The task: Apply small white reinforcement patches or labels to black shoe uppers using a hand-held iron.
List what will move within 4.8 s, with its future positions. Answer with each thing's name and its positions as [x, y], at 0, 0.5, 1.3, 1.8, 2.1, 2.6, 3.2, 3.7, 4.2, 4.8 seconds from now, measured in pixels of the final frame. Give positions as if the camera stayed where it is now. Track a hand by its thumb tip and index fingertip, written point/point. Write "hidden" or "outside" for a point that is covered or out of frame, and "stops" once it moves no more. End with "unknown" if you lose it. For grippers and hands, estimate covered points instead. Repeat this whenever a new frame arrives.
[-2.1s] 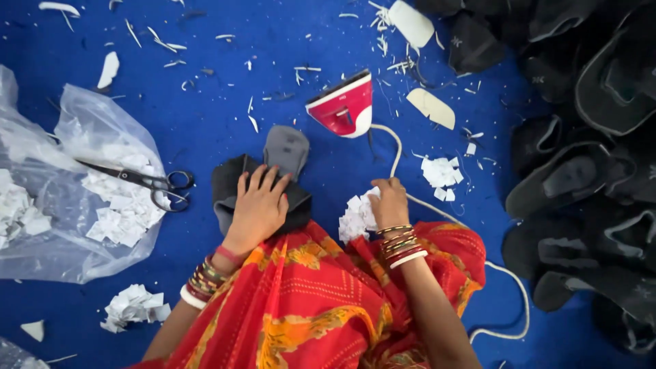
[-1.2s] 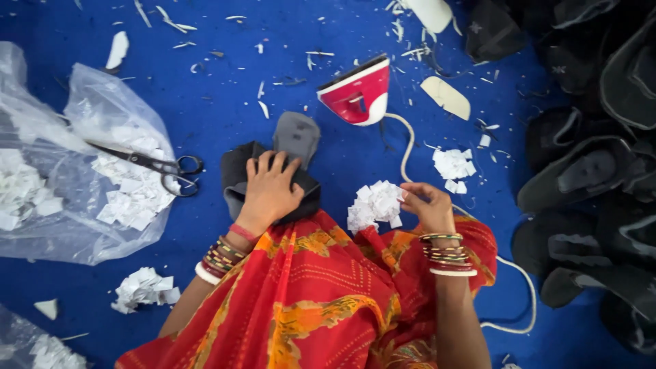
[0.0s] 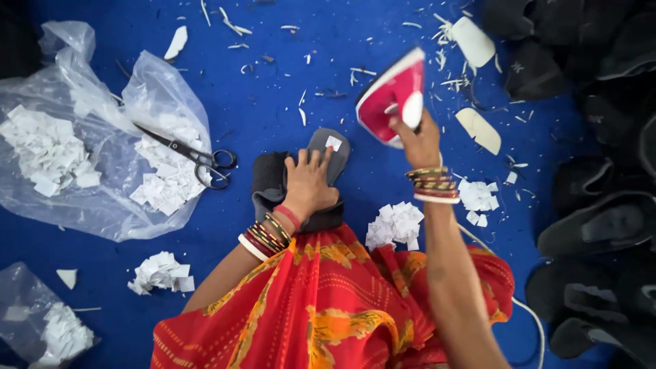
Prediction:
pink and white iron: [394, 98] [356, 125] [346, 129] [348, 128] [350, 149] [398, 108] [412, 94] stops
black shoe upper with grey tongue: [299, 184] [297, 186] [299, 183] [301, 181] [301, 184] [312, 190] [358, 228] hidden hidden hidden
black shoe upper with grey tongue: hidden hidden hidden hidden hidden hidden hidden hidden outside [352, 123]
left hand: [334, 191]/[329, 146] [329, 192]/[323, 153] [326, 192]/[320, 178] [328, 190]/[321, 178] [328, 191]/[321, 181] [329, 211]/[331, 177] [327, 208]/[339, 163] [271, 180]/[282, 151] [295, 186]/[307, 163] unknown
right hand: [396, 120]/[402, 109] [330, 137]/[352, 124] [323, 134]/[342, 121] [325, 131]/[344, 121] [335, 149]/[354, 134] [434, 105]/[407, 107] [389, 219]/[390, 206] outside outside [465, 186]/[456, 177]

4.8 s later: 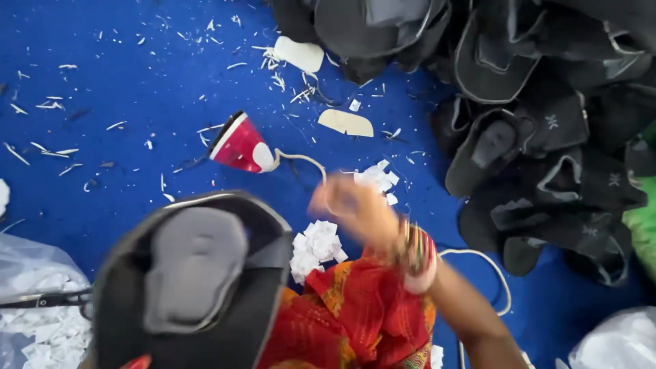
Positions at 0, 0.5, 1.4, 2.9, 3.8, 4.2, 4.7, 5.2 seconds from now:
pink and white iron: [243, 146] [243, 146] [243, 146] [243, 146] [243, 146] [229, 152] [209, 194] [197, 205]
black shoe upper with grey tongue: [215, 195] [117, 294] [174, 273] [208, 242] [203, 256] [207, 257] [201, 259] [196, 257]
small white label: [355, 106] [355, 106] [355, 106] [392, 125] [209, 204] [208, 209] [204, 211] hidden
flat cream half-oval piece: [345, 123] [349, 132] [384, 185] stops
right hand: [328, 204]/[320, 199] [358, 146]/[366, 123] [218, 271]/[187, 251] [395, 127]/[397, 123] [232, 192]/[237, 188] [257, 152]/[269, 137] [211, 196]/[228, 173] [203, 200]/[220, 176]

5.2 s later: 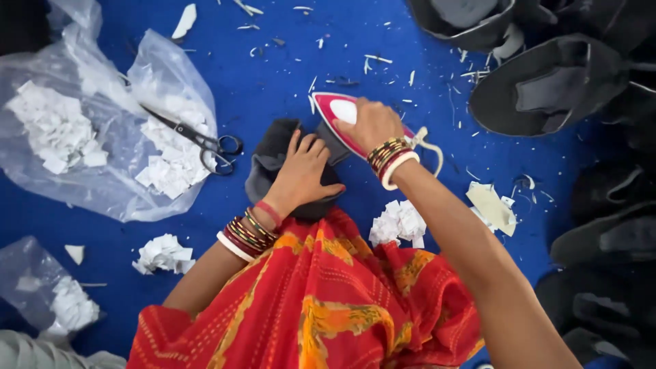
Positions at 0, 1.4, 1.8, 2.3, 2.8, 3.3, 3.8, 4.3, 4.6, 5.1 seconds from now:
pink and white iron: [356, 125] [417, 97] [412, 100] stops
black shoe upper with grey tongue: [295, 167] [298, 167] [305, 169] [321, 140] hidden hidden hidden hidden hidden hidden
black shoe upper with grey tongue: [463, 21] [463, 21] [463, 21] [463, 21] [463, 21] outside [298, 119] [309, 172] [310, 164] [318, 161]
left hand: [341, 189]/[326, 150] [328, 198]/[295, 124] [327, 181]/[295, 126] [181, 106]/[204, 84] [166, 109]/[192, 94] [245, 109]/[251, 70] [251, 138]/[255, 110] [321, 178]/[328, 145] [332, 190]/[335, 159] [334, 183]/[341, 153]
right hand: [333, 121]/[358, 109] [459, 101]/[438, 94] [445, 152]/[432, 147] [332, 87]/[354, 90] [483, 16]/outside [447, 70]/[427, 52] [300, 175]/[327, 121] [344, 150]/[334, 123] [331, 154]/[319, 141] [174, 157]/[175, 148]

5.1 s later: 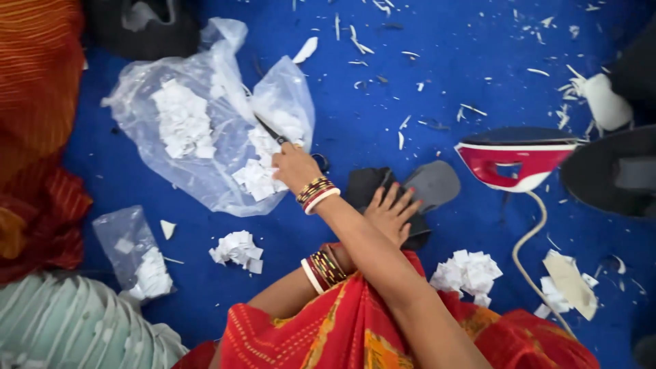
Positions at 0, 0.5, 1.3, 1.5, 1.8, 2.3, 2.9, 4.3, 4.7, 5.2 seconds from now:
pink and white iron: [512, 161] [512, 161] [512, 161] [512, 161] [506, 173] [471, 188] [452, 191] [469, 138] [484, 162] [505, 168]
black shoe upper with grey tongue: [395, 203] [393, 205] [384, 216] [383, 214] [384, 218] [384, 218] [384, 217] [386, 214] [391, 215] [376, 207]
left hand: [407, 227]/[419, 201] [408, 225]/[419, 200] [414, 232]/[431, 194] [414, 230]/[431, 192] [415, 233]/[432, 195] [418, 231]/[434, 194] [407, 237]/[415, 217] [401, 246]/[392, 181] [404, 254]/[398, 189] [366, 217]/[377, 197]
right hand: [273, 175]/[275, 167] [294, 164]/[292, 162] [440, 193]/[443, 191] [443, 194]/[451, 194] [496, 187]/[519, 184] [439, 182]/[468, 179] [427, 181]/[449, 175] [470, 131]/[481, 132] [522, 178]/[501, 168] [385, 260]/[402, 216]

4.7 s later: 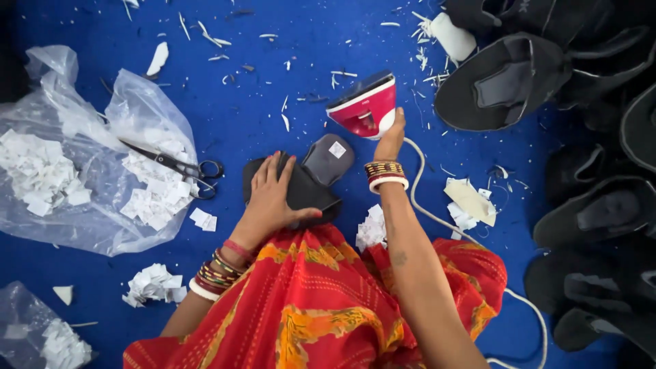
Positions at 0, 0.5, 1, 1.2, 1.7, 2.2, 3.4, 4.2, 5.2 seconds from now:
black shoe upper with grey tongue: [295, 186] [260, 183] hidden hidden hidden hidden hidden hidden hidden
black shoe upper with grey tongue: [502, 82] [502, 82] [502, 82] [502, 82] [532, 11] [250, 184] [287, 192] [289, 189] [277, 195]
small white label: hidden hidden hidden hidden hidden hidden hidden [516, 180] [324, 157]
flat cream half-oval piece: [470, 201] [470, 201] [470, 201] [470, 201] [470, 201] [470, 201] [511, 181] [513, 131] [513, 131]
left hand: [319, 218]/[293, 159] [256, 196]/[255, 174] [190, 170]/[138, 113] [204, 173]/[179, 122] [267, 193]/[233, 122] [210, 172]/[226, 155] [318, 197]/[325, 176] [319, 193]/[321, 168] [316, 196]/[320, 155]
right hand: [404, 112]/[386, 108] [278, 231]/[285, 183] outside [519, 90]/[591, 54] [564, 93]/outside [274, 202]/[277, 155] [523, 175]/[525, 173] [516, 180]/[522, 181] [329, 150]/[325, 146]

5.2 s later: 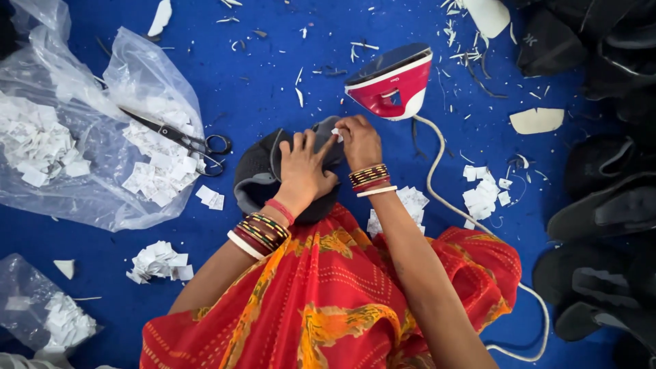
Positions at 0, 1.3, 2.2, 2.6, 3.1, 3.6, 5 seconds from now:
pink and white iron: [392, 85] [358, 126] [338, 120] [340, 121] [346, 107] [350, 102] [390, 71]
left hand: [327, 175]/[334, 131] [330, 177]/[333, 138] [324, 181]/[313, 155] [322, 177]/[312, 154] [324, 176]/[315, 151] [324, 178]/[314, 152] [194, 148]/[187, 120]
right hand: [343, 127]/[339, 123] [343, 121]/[368, 109] [321, 113]/[345, 105] [322, 113]/[348, 106] [328, 104]/[355, 96] [334, 100]/[359, 90] outside

